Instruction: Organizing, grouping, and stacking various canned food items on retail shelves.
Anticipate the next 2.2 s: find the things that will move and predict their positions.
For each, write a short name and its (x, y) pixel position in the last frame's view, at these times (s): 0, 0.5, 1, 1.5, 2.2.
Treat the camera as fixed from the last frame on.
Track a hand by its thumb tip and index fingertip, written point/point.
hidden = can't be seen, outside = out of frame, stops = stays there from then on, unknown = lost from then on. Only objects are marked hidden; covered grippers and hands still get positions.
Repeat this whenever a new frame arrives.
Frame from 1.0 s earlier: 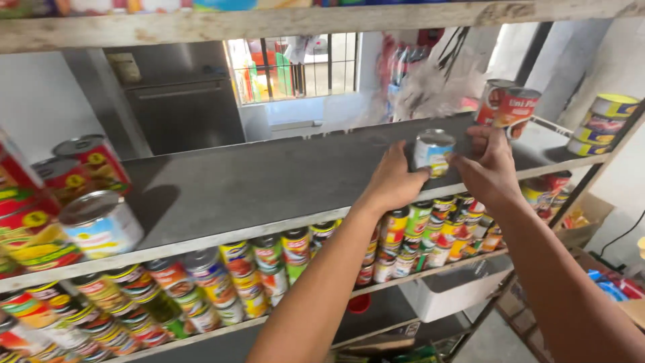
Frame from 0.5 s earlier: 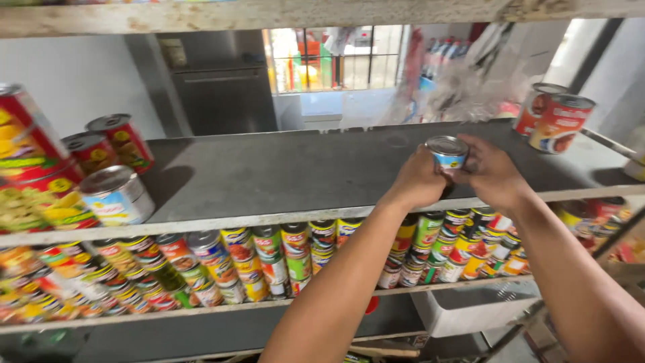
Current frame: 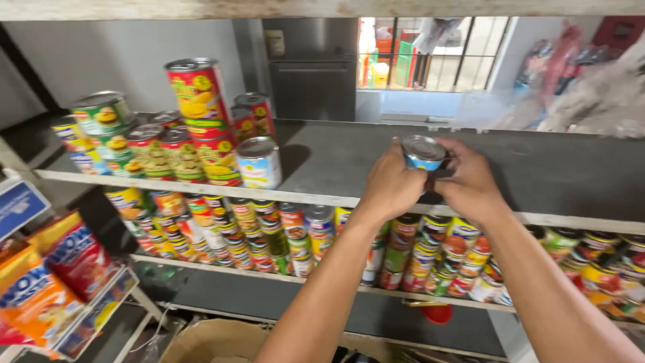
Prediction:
small light-blue and white can: (423, 158) (309, 166) (295, 168) stops
left hand: (416, 167)/(400, 140) (282, 193)/(278, 163) (253, 194)/(259, 180) (342, 199)/(340, 189) (478, 164)/(431, 155)
right hand: (425, 183)/(429, 144) (306, 183)/(324, 147) (290, 186)/(312, 147) (354, 194)/(370, 142) (548, 171)/(565, 145)

